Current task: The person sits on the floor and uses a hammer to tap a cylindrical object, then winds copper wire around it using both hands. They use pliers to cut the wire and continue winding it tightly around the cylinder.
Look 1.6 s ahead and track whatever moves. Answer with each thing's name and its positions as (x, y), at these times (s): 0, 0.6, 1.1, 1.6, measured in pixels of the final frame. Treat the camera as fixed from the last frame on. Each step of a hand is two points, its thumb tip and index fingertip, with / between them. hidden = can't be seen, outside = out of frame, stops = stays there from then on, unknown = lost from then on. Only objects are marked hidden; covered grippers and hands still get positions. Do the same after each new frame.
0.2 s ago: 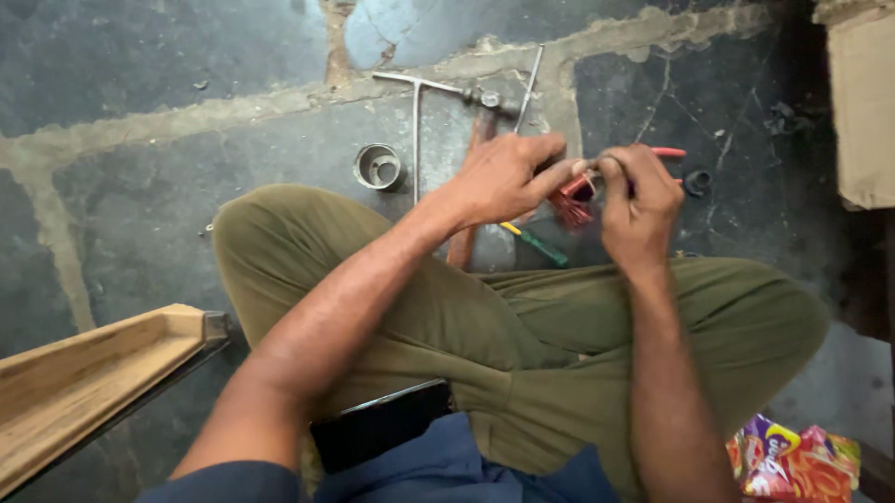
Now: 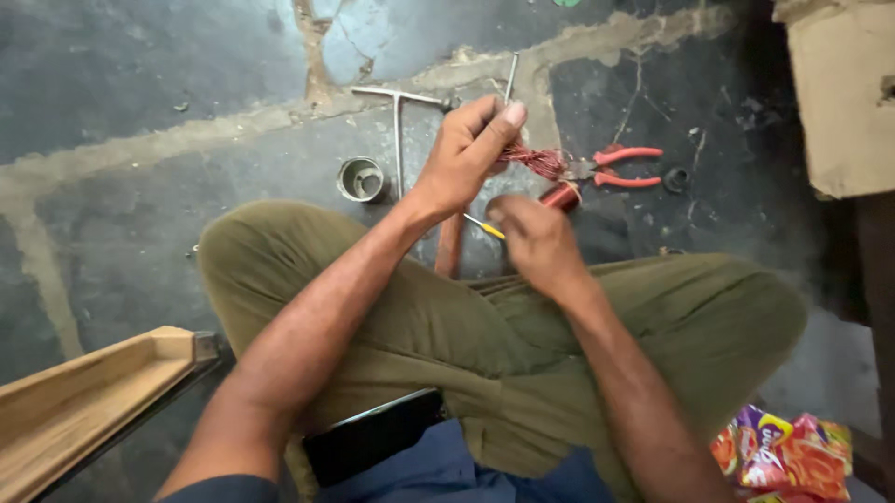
copper wire coil on small cylinder: (548, 176) (534, 182) (531, 171) (531, 183)
left hand: (527, 125)/(512, 148) (516, 140)/(493, 149) (522, 146)/(497, 154) (521, 144)/(503, 149)
right hand: (514, 214)/(503, 204) (525, 207)/(520, 204) (538, 196)/(531, 190) (544, 208)/(534, 194)

